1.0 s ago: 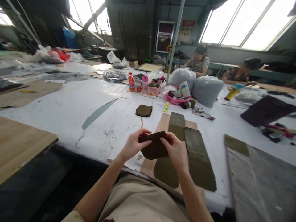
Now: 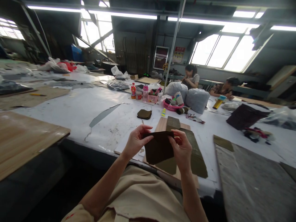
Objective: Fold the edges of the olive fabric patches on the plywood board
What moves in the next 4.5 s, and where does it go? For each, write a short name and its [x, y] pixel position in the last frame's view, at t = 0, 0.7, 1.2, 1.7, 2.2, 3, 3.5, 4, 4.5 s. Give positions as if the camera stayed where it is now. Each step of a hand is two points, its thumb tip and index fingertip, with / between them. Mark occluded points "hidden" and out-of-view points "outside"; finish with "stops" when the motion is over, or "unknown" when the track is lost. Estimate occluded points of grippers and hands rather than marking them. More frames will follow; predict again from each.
olive fabric patch: [159, 147] [156, 149] [157, 151] [159, 148] [157, 152] [141, 141] stops
left hand: [154, 137]/[152, 129] [151, 137]/[149, 129] [151, 138]/[149, 130] [152, 138]/[153, 134] [155, 144]/[156, 143] [137, 134]/[137, 132] [152, 140]/[153, 139] [162, 146]/[162, 147] [161, 146]/[162, 148]
right hand: [170, 137]/[172, 131] [170, 141]/[167, 134] [169, 140]/[169, 141] [170, 140]/[171, 140] [165, 141]/[165, 143] [168, 153]/[167, 151] [164, 151]/[165, 149] [165, 151]/[166, 149] [169, 150]/[166, 149]

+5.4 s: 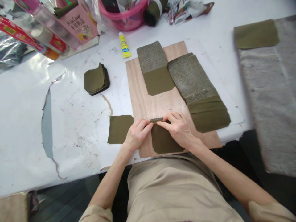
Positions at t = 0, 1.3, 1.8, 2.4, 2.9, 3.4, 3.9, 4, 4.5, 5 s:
left hand: [149, 128]/[153, 125] [147, 128]/[151, 123] [152, 130]/[159, 124] [146, 131]/[148, 127] [151, 127]/[152, 126] [151, 125]/[151, 124] [150, 126]/[150, 124] [152, 126]/[151, 123] [152, 126]/[148, 125] [152, 126]/[148, 125]
right hand: [163, 124]/[158, 124] [162, 125]/[159, 124] [162, 124]/[158, 121] [162, 125]/[158, 122] [162, 125]/[158, 123] [162, 125]/[158, 123] [164, 124]/[158, 121] [165, 123]/[159, 120] [166, 122]/[161, 119] [154, 123]/[153, 123]

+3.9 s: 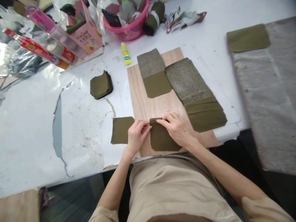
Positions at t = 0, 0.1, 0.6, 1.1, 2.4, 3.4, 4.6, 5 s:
right hand: [162, 124]/[157, 121] [163, 123]/[158, 121] [164, 122]/[159, 120] [153, 124]/[153, 123] [158, 124]/[158, 123] stops

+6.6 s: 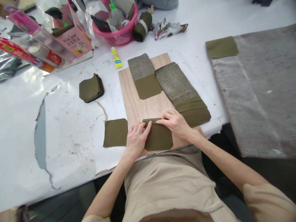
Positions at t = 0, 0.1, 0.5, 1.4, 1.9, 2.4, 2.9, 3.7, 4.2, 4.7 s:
left hand: [145, 131]/[151, 122] [145, 131]/[151, 122] [148, 131]/[154, 122] [150, 129]/[159, 121] [150, 129]/[159, 120] [154, 130]/[161, 123] [153, 130]/[156, 124] [152, 129]/[157, 121] stops
right hand: [161, 123]/[157, 122] [163, 123]/[159, 122] [165, 123]/[161, 122] [167, 123]/[163, 122] stops

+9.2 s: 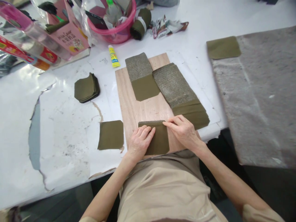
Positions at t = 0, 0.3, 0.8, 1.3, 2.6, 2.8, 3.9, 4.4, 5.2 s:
olive fabric patch: [154, 138] [154, 138] [154, 138] [153, 138] [157, 138] [157, 139] [115, 135] [110, 137] [113, 134]
left hand: [149, 135]/[155, 129] [150, 136]/[154, 129] [142, 137]/[146, 131] [141, 137]/[144, 134] [138, 128]/[139, 130] [138, 127]/[141, 126] [99, 132]/[104, 132] [93, 136]/[94, 131] [94, 136]/[96, 131]
right hand: [169, 126]/[163, 123] [169, 127]/[162, 124] [173, 127]/[167, 125] [158, 127]/[159, 126] [168, 124]/[168, 125] [168, 124]/[168, 126] [163, 133]/[159, 131] stops

